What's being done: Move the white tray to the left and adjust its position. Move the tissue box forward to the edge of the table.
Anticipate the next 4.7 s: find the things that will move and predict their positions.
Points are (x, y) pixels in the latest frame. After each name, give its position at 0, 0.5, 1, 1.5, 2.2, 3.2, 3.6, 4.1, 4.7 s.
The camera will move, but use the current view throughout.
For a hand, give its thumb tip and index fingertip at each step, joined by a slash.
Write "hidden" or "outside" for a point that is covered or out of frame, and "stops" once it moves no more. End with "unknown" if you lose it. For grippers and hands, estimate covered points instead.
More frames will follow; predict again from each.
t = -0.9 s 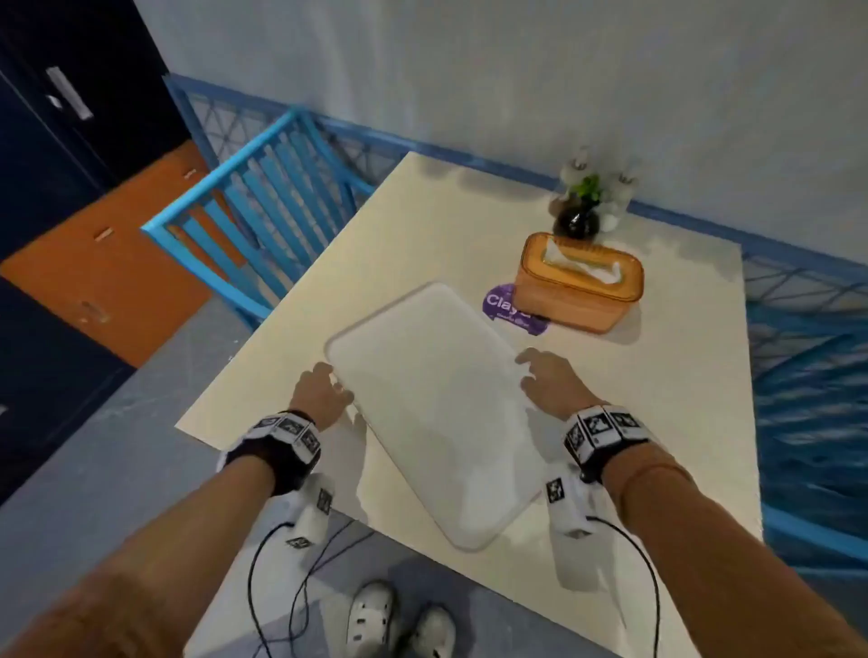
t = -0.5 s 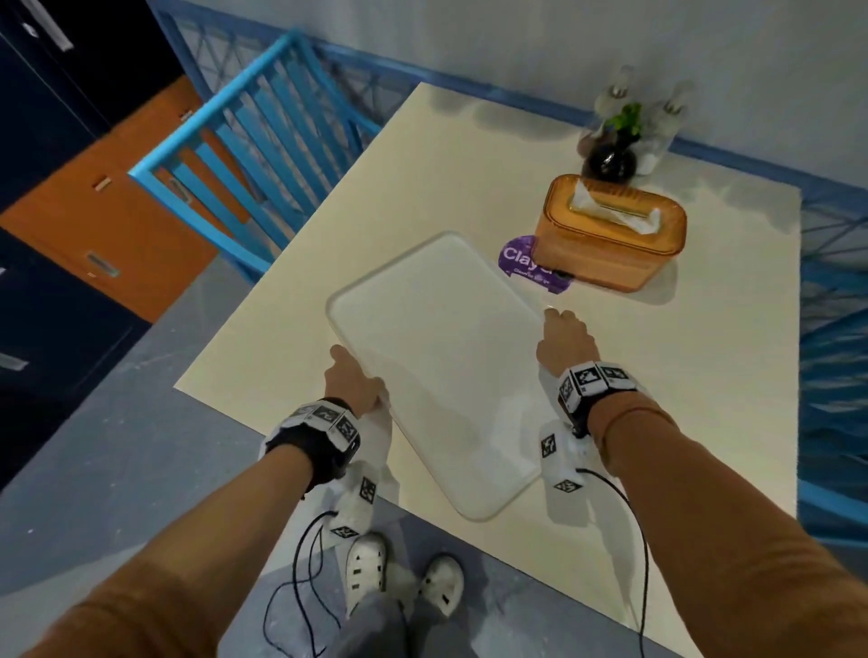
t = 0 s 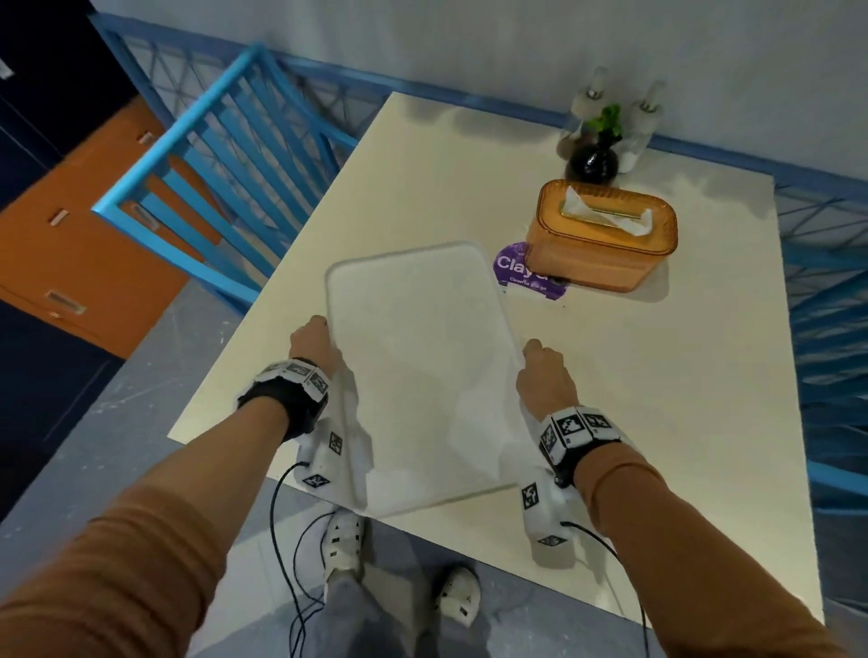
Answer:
white rectangular tray: (426, 372) (401, 329) (386, 292) (392, 255) stops
orange tissue box: (601, 235) (601, 235) (601, 235) (601, 235) (601, 235) (604, 234) (594, 194) (474, 39) (435, 107)
left hand: (335, 350)/(323, 333) (305, 305)/(308, 284) (284, 310)/(292, 298) (298, 268)/(303, 255) (321, 236)/(327, 222) (576, 210)/(548, 230) (557, 172)/(540, 182) (425, 3)/(426, 35) (409, 79)/(398, 102)
right hand: (533, 369)/(529, 356) (471, 373)/(481, 364) (455, 369)/(458, 353) (459, 324)/(464, 312) (588, 320)/(581, 324) (681, 228)/(656, 238) (661, 205)/(644, 195) (525, 57)/(516, 53) (463, 98)/(466, 105)

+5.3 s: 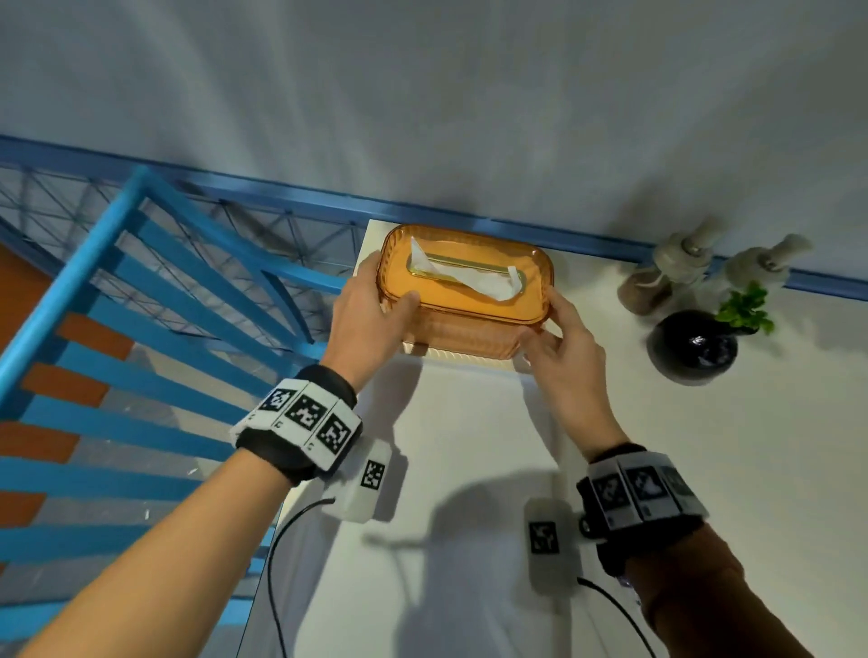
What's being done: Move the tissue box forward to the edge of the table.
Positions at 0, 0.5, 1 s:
orange tissue box: (465, 289) (466, 241) (463, 237)
left hand: (417, 291)/(389, 251) (421, 233)/(396, 208) (417, 231)/(393, 206)
right hand: (523, 325)/(538, 281) (521, 266)/(535, 232) (523, 262)/(532, 232)

